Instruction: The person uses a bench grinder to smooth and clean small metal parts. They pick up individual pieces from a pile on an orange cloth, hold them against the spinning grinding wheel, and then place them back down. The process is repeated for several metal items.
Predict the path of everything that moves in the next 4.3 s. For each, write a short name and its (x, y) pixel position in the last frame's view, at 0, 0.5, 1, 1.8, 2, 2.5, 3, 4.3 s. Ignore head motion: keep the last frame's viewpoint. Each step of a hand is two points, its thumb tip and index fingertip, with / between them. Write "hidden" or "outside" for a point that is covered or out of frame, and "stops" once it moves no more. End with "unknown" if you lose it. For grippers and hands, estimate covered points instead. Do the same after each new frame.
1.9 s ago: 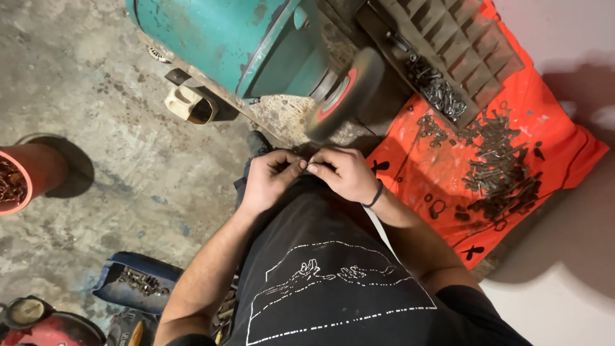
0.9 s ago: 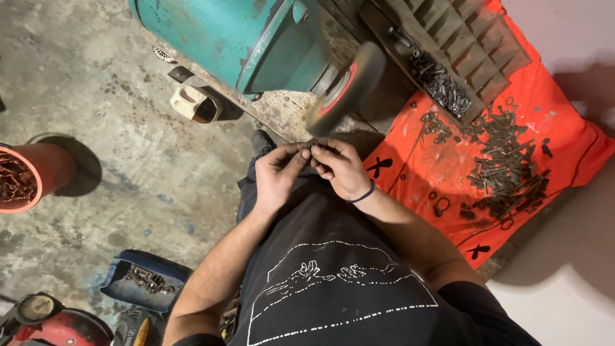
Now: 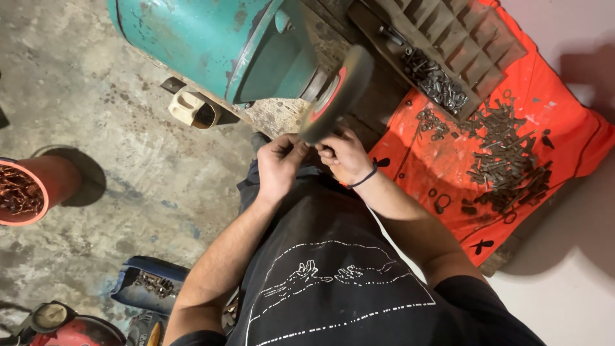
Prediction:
small metal fastener: (310, 143) (309, 143) (306, 141) (302, 143) (302, 144) (308, 168) (441, 113) hidden
left hand: (306, 143)/(307, 146) (304, 147)/(306, 146) (302, 144)/(303, 142) (299, 148)/(300, 146) (299, 150)/(300, 147) (301, 171)/(301, 162) (286, 169)/(281, 184) (385, 186)/(392, 182)
right hand: (318, 139)/(317, 134) (315, 142)/(311, 141) (313, 139)/(307, 142) (307, 144)/(309, 136) (307, 145)/(309, 139) (312, 164)/(315, 159) (439, 113)/(438, 115) (420, 134)/(424, 127)

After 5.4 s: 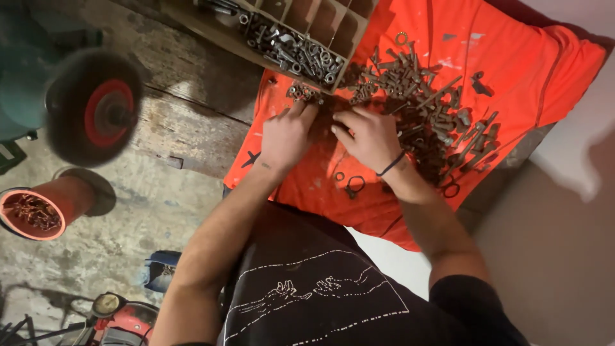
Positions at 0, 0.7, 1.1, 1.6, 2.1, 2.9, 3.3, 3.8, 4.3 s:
small rusty metal nut: hidden (288, 158) (196, 194) (201, 175) (190, 187) (195, 182) (197, 182) (191, 197) (189, 189)
left hand: (316, 126)/(313, 110) (285, 159)/(285, 156) (196, 193)/(195, 193) (205, 192)/(200, 176) (202, 212)/(186, 188) (200, 204)/(190, 184) (196, 205)/(189, 187) (188, 200)/(193, 198) (190, 196)/(194, 192)
right hand: (334, 128)/(337, 118) (294, 159)/(295, 153) (199, 200)/(202, 190) (204, 176)/(206, 177) (196, 183)/(194, 181) (201, 177)/(200, 177) (209, 174)/(206, 174) (193, 210)/(193, 201) (190, 192)/(192, 185)

